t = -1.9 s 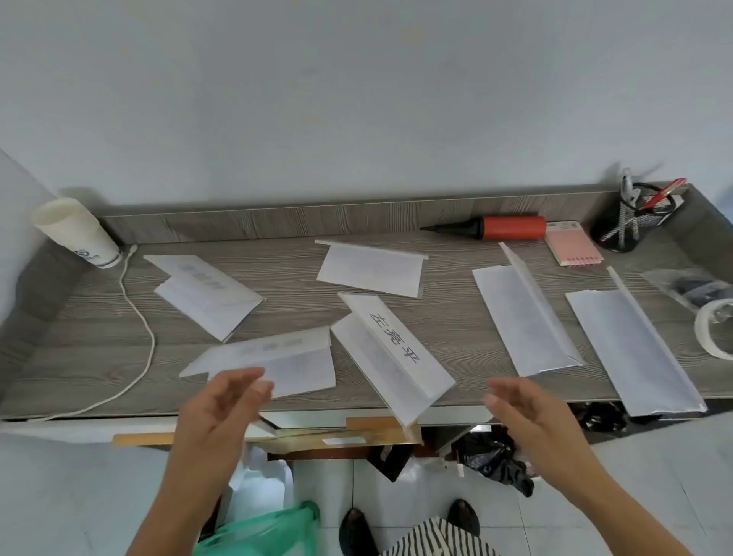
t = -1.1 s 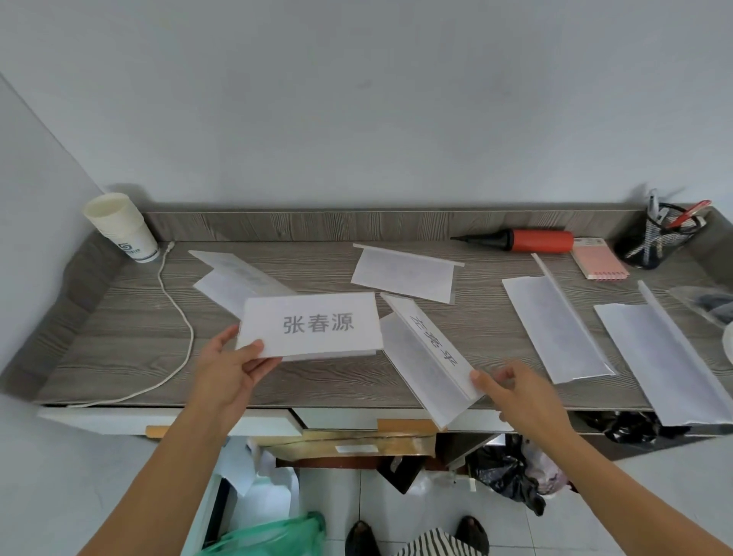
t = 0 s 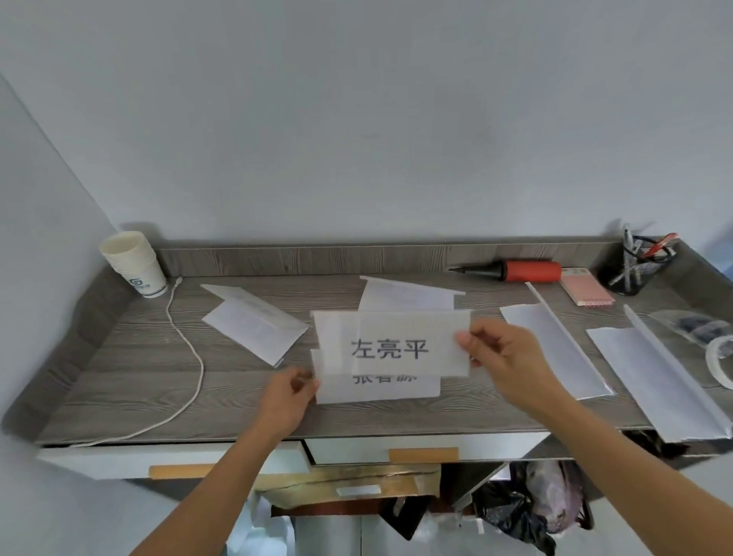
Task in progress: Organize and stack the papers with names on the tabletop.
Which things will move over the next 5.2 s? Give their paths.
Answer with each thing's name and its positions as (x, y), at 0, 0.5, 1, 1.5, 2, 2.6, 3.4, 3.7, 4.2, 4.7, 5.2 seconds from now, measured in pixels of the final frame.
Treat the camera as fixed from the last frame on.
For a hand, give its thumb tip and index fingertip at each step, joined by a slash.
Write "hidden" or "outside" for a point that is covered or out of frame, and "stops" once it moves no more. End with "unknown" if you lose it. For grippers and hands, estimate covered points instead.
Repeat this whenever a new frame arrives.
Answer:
name card 左亮平: (392, 343) (380, 370) (399, 363) (399, 363) (399, 363) hidden hidden hidden hidden hidden hidden
name card 李杰: (408, 296) (408, 296) (408, 296) (408, 284) (391, 337) (389, 360) (394, 359) (394, 359) (394, 359) hidden hidden
name card 左铉封: (255, 323) (255, 323) (255, 323) (255, 323) (255, 323) (255, 323) (265, 275) (309, 234) (390, 282) (392, 358) (403, 357)
left hand: (314, 377)/(317, 378) (316, 364)/(309, 338) (339, 356)/(332, 331) (339, 360)/(334, 341) (301, 346)/(322, 340) (326, 349)/(329, 335) (254, 304)/(258, 294) (303, 292)/(298, 275) (308, 287)/(307, 283) (336, 329)/(338, 320) (349, 331)/(346, 321)
right hand: (460, 335)/(454, 344) (437, 354)/(447, 343) (477, 298)/(473, 314) (452, 283)/(448, 282) (456, 341)/(449, 333) (449, 340)/(456, 309) (445, 330)/(451, 305) (425, 290)/(418, 272) (448, 291)/(440, 282) (434, 336)/(424, 327) (563, 355)/(578, 341)

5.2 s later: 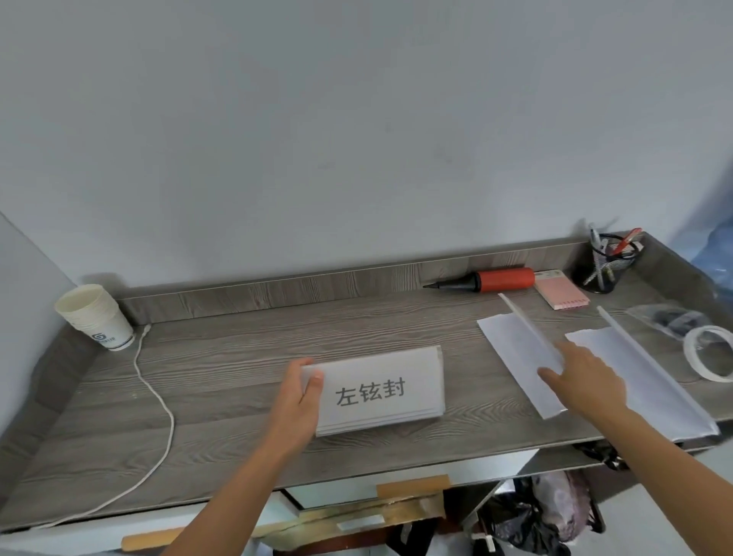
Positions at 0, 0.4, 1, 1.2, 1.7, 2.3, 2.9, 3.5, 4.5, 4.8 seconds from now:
name card 李国杰: (526, 351) (522, 295) (421, 339) (401, 322) (379, 382) (408, 384) (459, 376) (459, 376) hidden hidden
name card 余世芬: (645, 375) (645, 375) (645, 375) (645, 375) (645, 375) (645, 375) (645, 375) (580, 328) (460, 362) (458, 364)
left hand: (318, 369)/(316, 357) (321, 348)/(310, 317) (330, 345)/(330, 312) (310, 332)/(307, 307) (311, 358)/(313, 346) (342, 357)/(336, 340) (390, 361)/(376, 329) (464, 309)/(450, 275) (383, 332)/(369, 351) (381, 335)/(368, 354)
right hand: (543, 367)/(557, 350) (543, 309)/(538, 319) (457, 358)/(441, 355) (458, 321)/(431, 327) (446, 368)/(459, 388) (474, 388)/(476, 344) (675, 389)/(674, 380) (593, 317)/(574, 322) (525, 328)/(519, 337) (514, 330)/(516, 343)

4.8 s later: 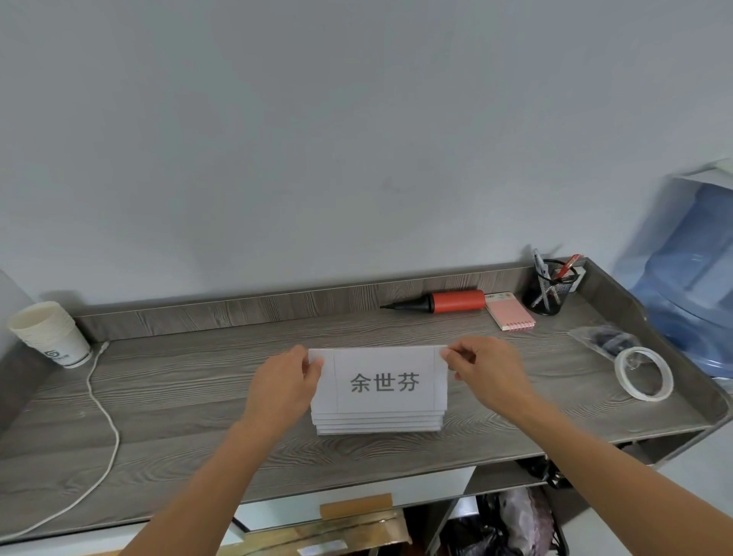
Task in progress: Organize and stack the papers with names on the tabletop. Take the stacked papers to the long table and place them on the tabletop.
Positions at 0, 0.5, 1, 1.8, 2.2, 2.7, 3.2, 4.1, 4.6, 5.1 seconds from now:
name card 余世芬: (379, 382) (380, 379) (411, 413) hidden hidden hidden hidden hidden hidden hidden
left hand: (318, 354)/(305, 372) (323, 352)/(313, 356) (364, 369)/(366, 369) outside unknown
right hand: (442, 349)/(444, 362) (417, 355)/(438, 332) (457, 394)/(468, 384) unknown

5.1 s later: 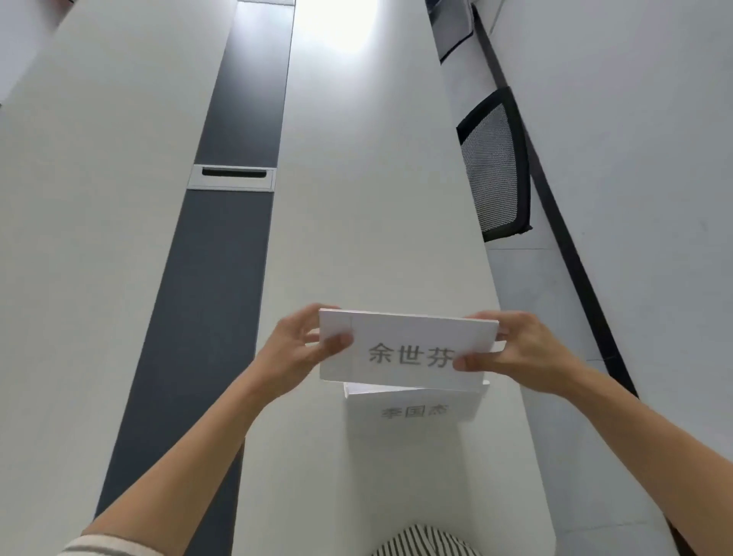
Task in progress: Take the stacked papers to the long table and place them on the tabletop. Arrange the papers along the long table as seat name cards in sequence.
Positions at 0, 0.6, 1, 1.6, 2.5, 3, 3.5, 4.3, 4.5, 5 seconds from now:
name card 左铉封: hidden hidden hidden hidden hidden hidden (424, 432) (433, 385) (427, 377) outside
name card 李国杰: (413, 408) (413, 408) (413, 408) (413, 408) (412, 396) (420, 378) (368, 365) (270, 405) (231, 440) outside
name card 余世芬: (408, 350) (217, 289) (207, 287) stops
left hand: (353, 335)/(351, 321) (177, 387)/(156, 373) (179, 389)/(158, 372) (178, 389)/(159, 374) (354, 423)/(348, 371) (357, 397)/(359, 374) (304, 389)/(299, 354) (183, 454)/(200, 430) (121, 516)/(131, 494) outside
right hand: (457, 366)/(453, 338) (239, 295)/(250, 278) (230, 292)/(241, 263) (232, 284)/(228, 258) (438, 415)/(439, 366) (481, 387)/(477, 365) (463, 357)/(449, 347) (470, 366)/(483, 368) (481, 344)/(472, 348) outside

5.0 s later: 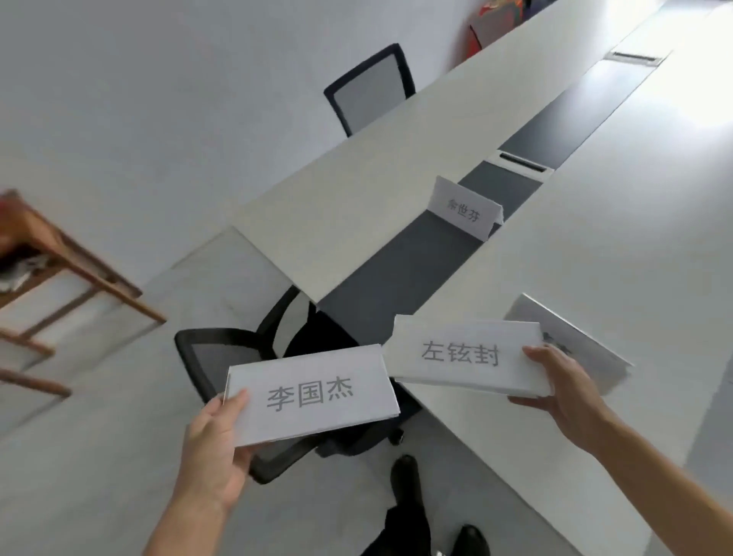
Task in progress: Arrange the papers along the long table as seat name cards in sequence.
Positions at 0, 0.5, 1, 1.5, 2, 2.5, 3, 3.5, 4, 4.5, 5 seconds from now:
name card 左铉封: (466, 355) (231, 451) (51, 461) (8, 343) (39, 244) (124, 166) (193, 118) (252, 74) (337, 56) (401, 75) (435, 99)
name card 李国杰: (312, 394) outside outside outside outside (33, 164) (130, 104) (223, 53) (305, 17) (386, 3) (414, 26)
left hand: (249, 390)/(258, 384) outside outside outside outside (11, 164)/(18, 163) (118, 105)/(120, 104) (220, 53)/(223, 53) (303, 11)/(308, 14) outside (425, 23)/(427, 26)
right hand: (522, 350)/(513, 348) (282, 425)/(272, 431) (92, 425)/(90, 431) (43, 320)/(41, 325) (68, 239)/(68, 241) (145, 167)/(144, 170) (210, 120)/(210, 123) (258, 78)/(264, 84) (340, 66)/(344, 66) (395, 85)/(392, 87) (421, 104)/(428, 111)

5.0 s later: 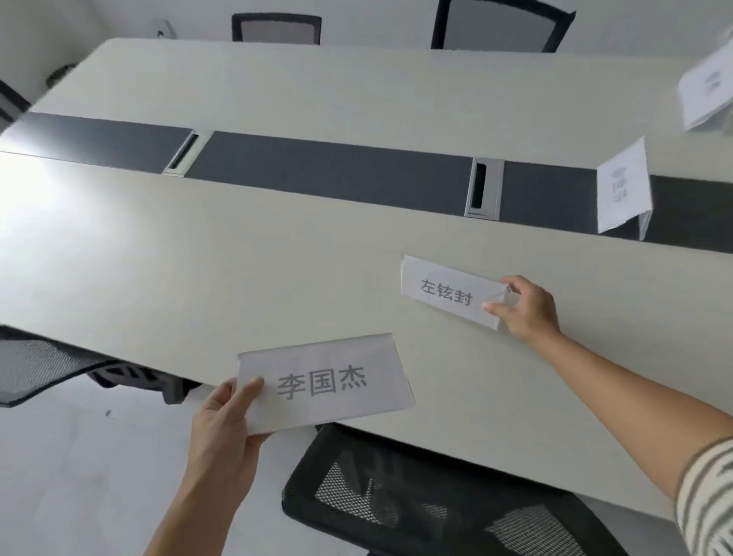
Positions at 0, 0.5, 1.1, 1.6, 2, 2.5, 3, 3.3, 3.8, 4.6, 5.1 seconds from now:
name card 左铉封: (452, 292) (473, 240) (465, 223) (477, 228) (477, 228) hidden hidden hidden hidden hidden hidden
name card 李国杰: (324, 383) (355, 382) (358, 371) (342, 414) outside outside outside outside outside (56, 202) (119, 182)
left hand: (263, 377)/(269, 370) (297, 373)/(302, 366) (299, 366)/(303, 356) (264, 429)/(270, 409) outside outside outside outside outside outside/(7, 238) (35, 264)/(36, 251)
right hand: (485, 308)/(496, 288) (510, 248)/(512, 220) (480, 248)/(481, 202) (425, 281)/(421, 275) (312, 496)/(302, 477) outside outside outside outside (52, 201)/(69, 189) (118, 184)/(130, 167)

